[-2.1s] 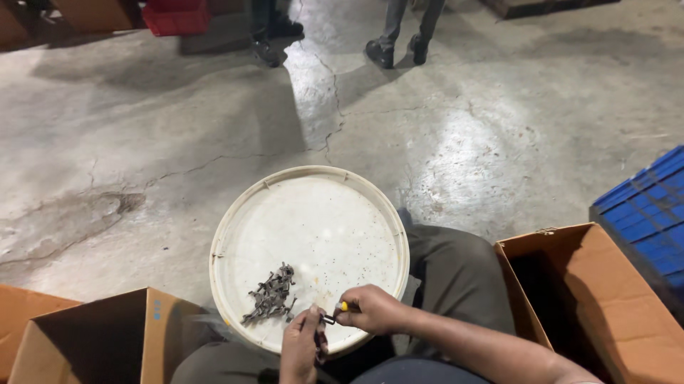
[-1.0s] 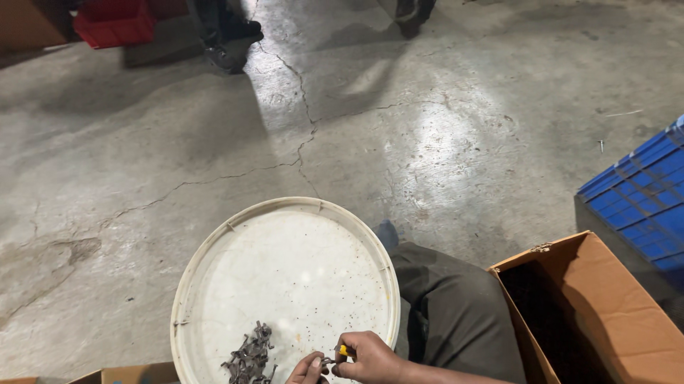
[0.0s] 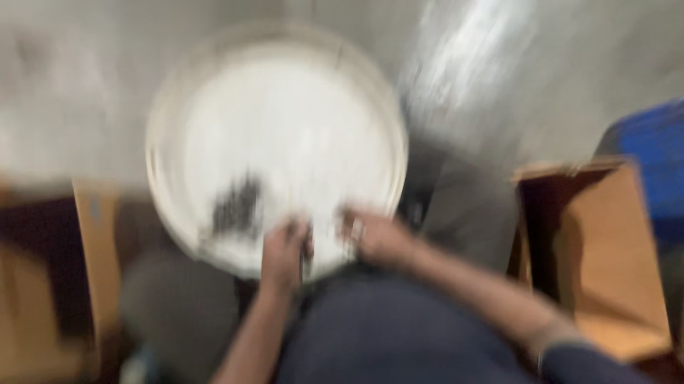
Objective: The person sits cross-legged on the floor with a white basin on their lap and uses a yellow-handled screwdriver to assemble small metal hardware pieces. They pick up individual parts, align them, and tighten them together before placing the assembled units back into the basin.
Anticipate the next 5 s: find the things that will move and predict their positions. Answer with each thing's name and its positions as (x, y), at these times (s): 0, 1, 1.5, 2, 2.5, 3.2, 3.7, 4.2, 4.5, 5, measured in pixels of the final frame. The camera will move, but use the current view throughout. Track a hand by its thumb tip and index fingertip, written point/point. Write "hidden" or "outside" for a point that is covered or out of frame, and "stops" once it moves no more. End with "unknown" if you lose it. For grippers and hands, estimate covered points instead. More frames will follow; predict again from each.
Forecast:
yellow-handled hand tool: (351, 230) (353, 228) (347, 216) (352, 221) (353, 220) (354, 222) (348, 215) (350, 208) (351, 217) (346, 229)
handful of small dark gray hardware pieces: (306, 237) (315, 231) (314, 228) (316, 229) (315, 230) (314, 232) (318, 229) (316, 236) (320, 230) (323, 241)
left hand: (306, 230)/(309, 240) (313, 229)/(317, 228) (305, 222)/(316, 227) (309, 224)/(318, 232) (306, 223)/(316, 232) (305, 226)/(316, 235) (313, 219)/(323, 225) (311, 224)/(317, 235) stops
right hand: (337, 249)/(328, 231) (319, 240)/(348, 234) (319, 232)/(347, 221) (319, 233)/(348, 226) (318, 233)/(347, 226) (319, 235)/(346, 229) (332, 217)/(339, 216) (334, 244)/(337, 220) (326, 243)/(348, 225) (329, 244)/(348, 231)

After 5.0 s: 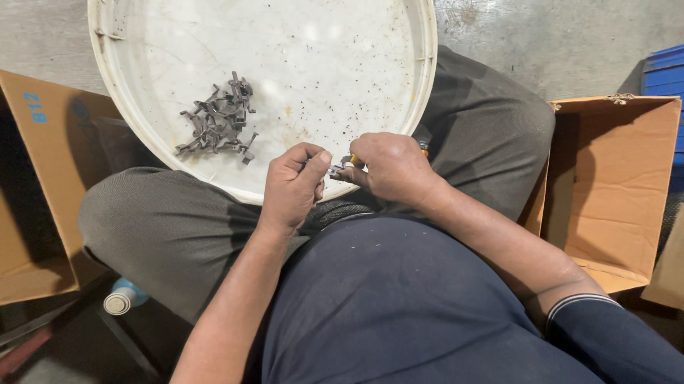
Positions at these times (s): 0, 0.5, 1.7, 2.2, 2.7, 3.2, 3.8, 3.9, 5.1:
yellow-handled hand tool: (361, 159) (363, 146) (374, 98) (373, 91) (368, 98) (353, 111) (352, 114) stops
handful of small dark gray hardware pieces: (332, 171) (335, 156) (347, 134) (340, 100) (337, 117) (328, 122) (329, 128) stops
left hand: (326, 155)/(329, 164) (321, 151)/(327, 156) (339, 140)/(338, 129) (319, 103)/(322, 99) (328, 89)/(335, 98) (317, 88)/(323, 110) (321, 94)/(326, 113) stops
right hand: (340, 174)/(362, 161) (341, 168)/(360, 162) (348, 110)/(344, 109) (342, 86)/(333, 84) (337, 97)/(333, 84) (330, 152)/(357, 121) (328, 155)/(367, 126) stops

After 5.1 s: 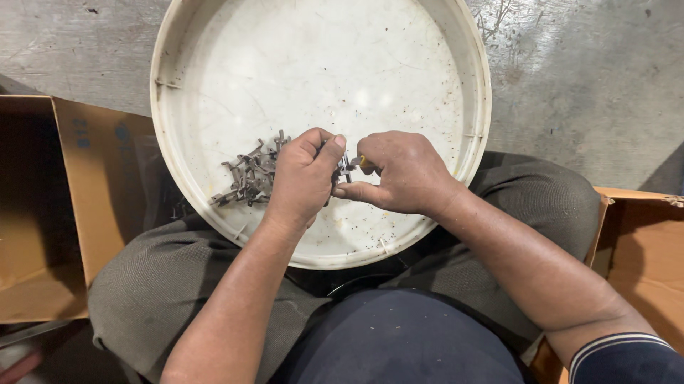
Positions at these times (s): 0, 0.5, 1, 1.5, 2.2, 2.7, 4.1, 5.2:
yellow-handled hand tool: (364, 162) (364, 161) (366, 177) (378, 159) (360, 182) (393, 133) (377, 162) (386, 151)
handful of small dark gray hardware pieces: (341, 171) (341, 171) (342, 172) (347, 174) (323, 184) (334, 163) (342, 170) (354, 163)
left hand: (341, 138)/(346, 153) (342, 138)/(344, 154) (339, 138)/(341, 155) (348, 147)/(347, 162) (329, 154)/(332, 164) (337, 132)/(343, 139) (337, 138)/(346, 141) (348, 141)/(354, 161)
right hand: (337, 195)/(378, 176) (336, 195)/(376, 173) (337, 195)/(375, 183) (358, 179)/(362, 169) (368, 194)/(364, 182) (369, 158)/(368, 138) (351, 203)/(380, 170) (352, 167)/(396, 166)

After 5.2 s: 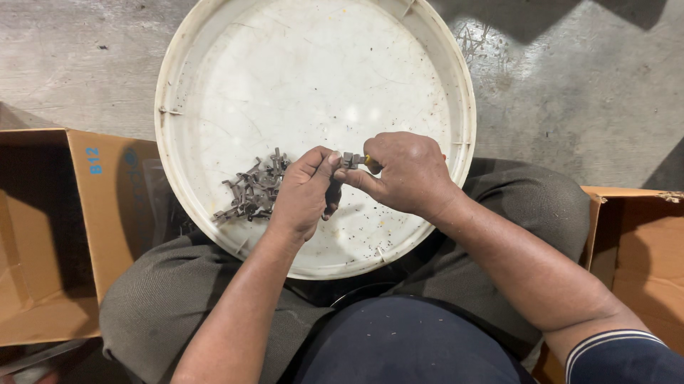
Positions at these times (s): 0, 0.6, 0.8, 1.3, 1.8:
yellow-handled hand tool: (370, 161) (370, 158) (366, 165) (426, 125) (367, 156)
handful of small dark gray hardware pieces: (341, 174) (340, 173) (338, 174) (337, 175) (213, 225)
left hand: (334, 154)/(341, 172) (335, 154)/(342, 173) (332, 154)/(340, 172) (306, 128)/(318, 120) (174, 194)/(188, 182)
right hand: (338, 177)/(381, 175) (336, 177)/(380, 170) (345, 180)/(383, 174) (370, 137)/(380, 111) (354, 155)/(353, 141)

